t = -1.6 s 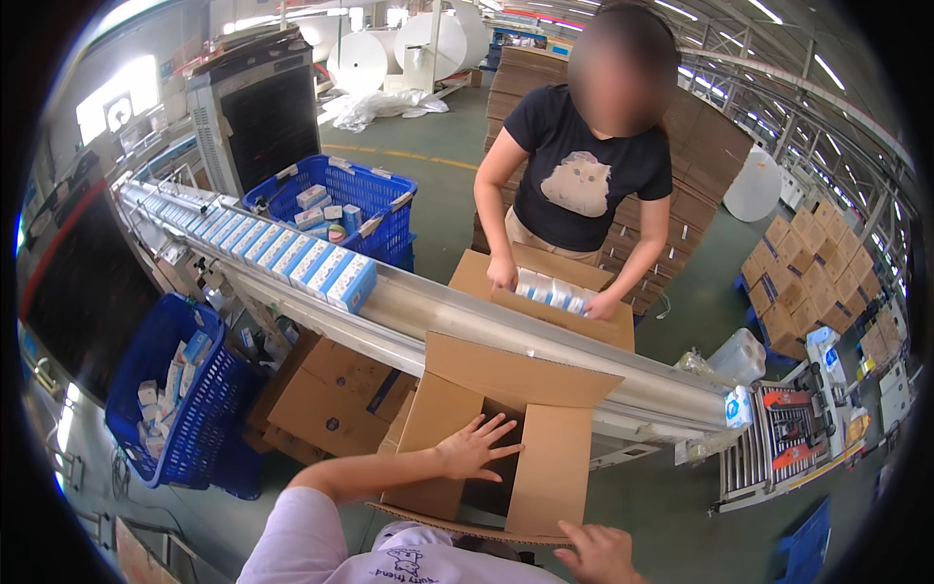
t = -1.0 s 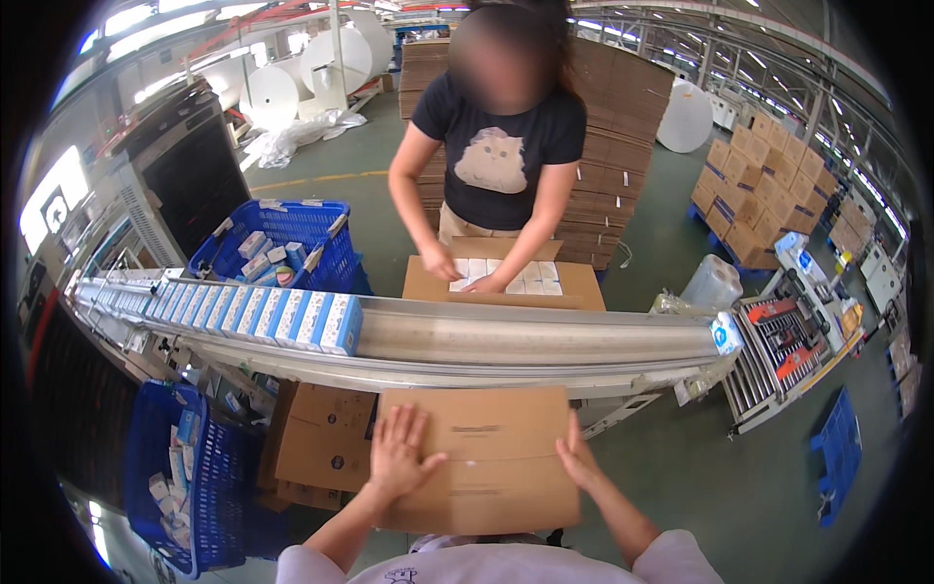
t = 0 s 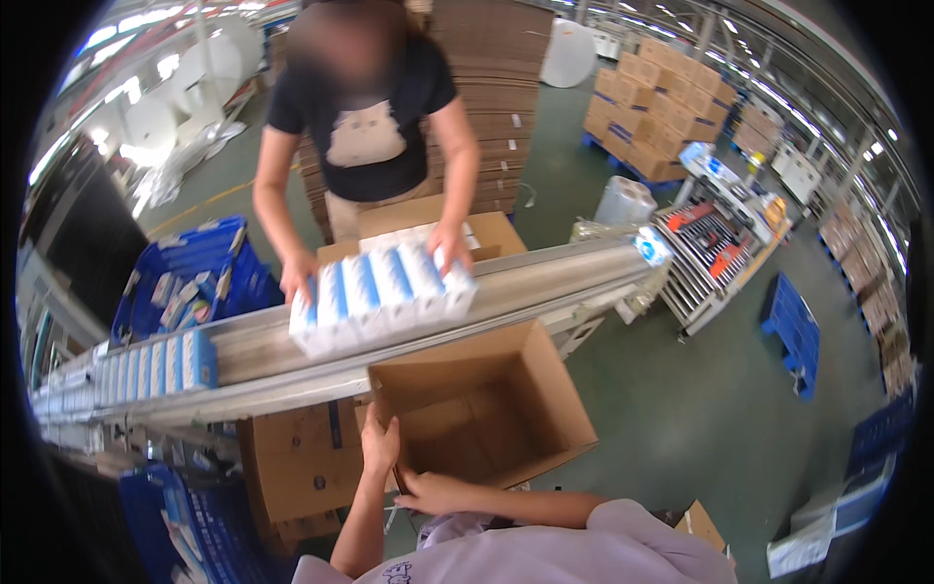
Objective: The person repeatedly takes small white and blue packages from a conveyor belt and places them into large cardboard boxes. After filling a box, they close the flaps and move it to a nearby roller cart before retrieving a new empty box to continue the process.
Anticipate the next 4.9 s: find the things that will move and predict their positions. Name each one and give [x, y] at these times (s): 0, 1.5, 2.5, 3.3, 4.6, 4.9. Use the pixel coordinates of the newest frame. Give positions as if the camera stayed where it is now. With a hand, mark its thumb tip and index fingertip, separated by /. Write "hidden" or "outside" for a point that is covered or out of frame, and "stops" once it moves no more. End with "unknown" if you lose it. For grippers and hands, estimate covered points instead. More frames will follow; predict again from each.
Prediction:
brown cardboard box: [474, 409] [450, 427] [445, 429] [431, 450] stops
row of white and blue tissue packs: [161, 366] [161, 366] [161, 366] [225, 342] [459, 472] [467, 464]
left hand: [394, 416]/[380, 402] [410, 490]/[374, 459] [397, 501]/[368, 468] [240, 339]/[221, 357] [444, 456]/[434, 465] [466, 451]/[454, 451]
right hand: [407, 496]/[410, 480] [528, 398]/[542, 397] [514, 376]/[513, 358] [376, 320]/[383, 307] [484, 450]/[498, 456] [496, 468]/[473, 445]

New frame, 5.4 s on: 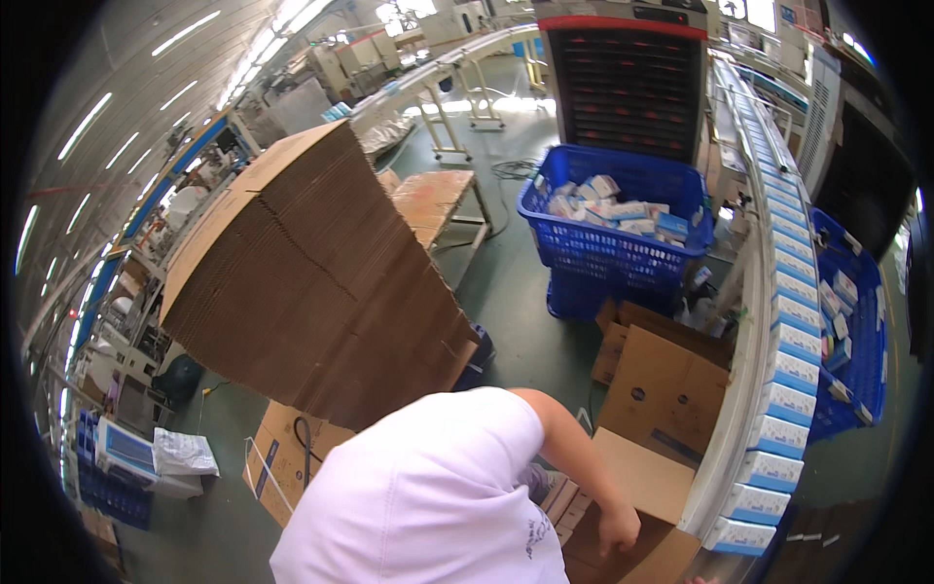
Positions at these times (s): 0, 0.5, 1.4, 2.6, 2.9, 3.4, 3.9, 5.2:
row of white and blue tissue packs: [778, 431] [761, 463] outside [581, 549] stops
row of white and blue tissue packs: [792, 263] [792, 263] [792, 263] [761, 429] [735, 548] outside [607, 560] [612, 558]
row of white and blue tissue packs: hidden hidden [770, 295] [770, 295] [770, 295] [770, 295] [770, 295] [743, 459]
left hand: [597, 556]/[610, 546] [782, 397]/[795, 361] [617, 555]/[673, 509] [784, 372]/[793, 333] [753, 486]/[760, 442] [661, 552]/[717, 492] [575, 525]/[628, 543] [789, 408]/[778, 363]
right hand: [719, 572]/[724, 567] outside outside outside outside outside [548, 571]/outside outside

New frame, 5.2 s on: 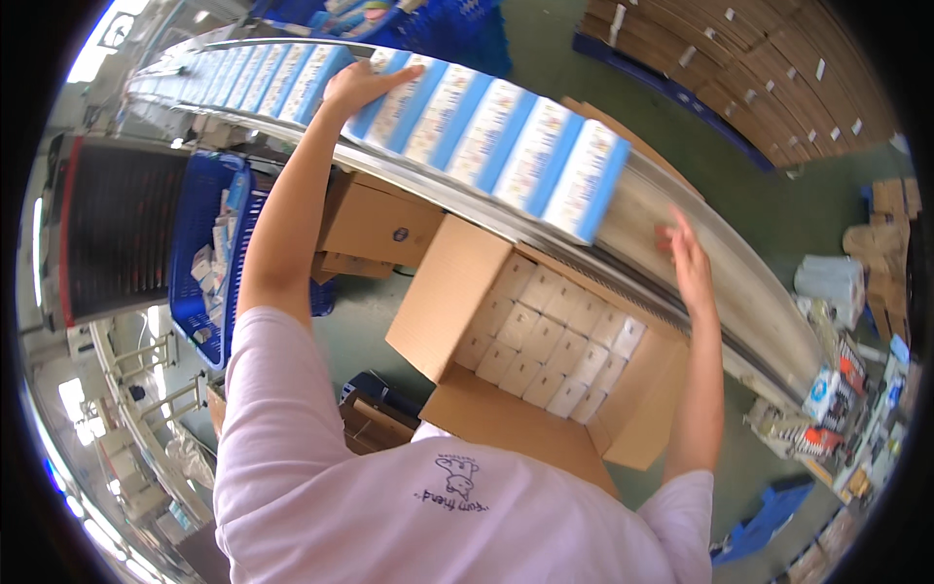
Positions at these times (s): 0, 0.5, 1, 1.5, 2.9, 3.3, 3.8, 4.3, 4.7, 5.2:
row of white and blue tissue packs: [485, 134] [637, 223] [519, 400] [529, 405] stops
row of white and blue tissue packs: [270, 80] [270, 80] [270, 80] [270, 80] [564, 390] [548, 357] [554, 362] stops
row of white and blue tissue packs: hidden hidden hidden [302, 106] [302, 106] [302, 106] [302, 106] [438, 120] [616, 194] [580, 359]
left hand: [421, 81]/[371, 87] [560, 201]/[514, 142] [490, 348]/[473, 337] [477, 292]/[475, 294] [507, 342]/[476, 288] [552, 334]/[520, 312] [320, 128]/[308, 119] [372, 75]/[345, 86] [547, 176]/[519, 150] [520, 339]/[484, 308]
right hand: [677, 228]/[677, 208] [728, 299]/[763, 294] [576, 393]/[596, 405] [628, 394]/[615, 360] [635, 413]/[674, 399] [610, 351]/[623, 353] [700, 293]/[686, 269] [653, 246]/[657, 227] [690, 250]/[721, 241] [637, 390]/[680, 378]

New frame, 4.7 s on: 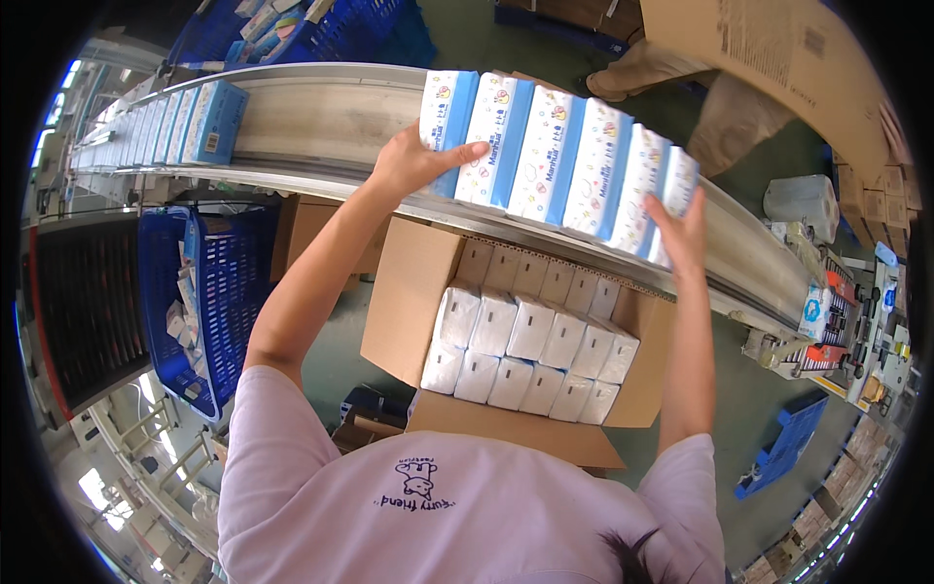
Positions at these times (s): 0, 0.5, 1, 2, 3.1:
row of white and blue tissue packs: [558, 158] [556, 333] [561, 321] [550, 287] hidden
left hand: [482, 155]/[451, 135] [492, 326]/[450, 302] [525, 328]/[526, 260] [456, 290]/[466, 260] [396, 249]/[403, 243]
right hand: [649, 199]/[680, 184] [624, 352]/[666, 330] [595, 350]/[597, 293] [592, 378]/[608, 348] [636, 338]/[645, 333]

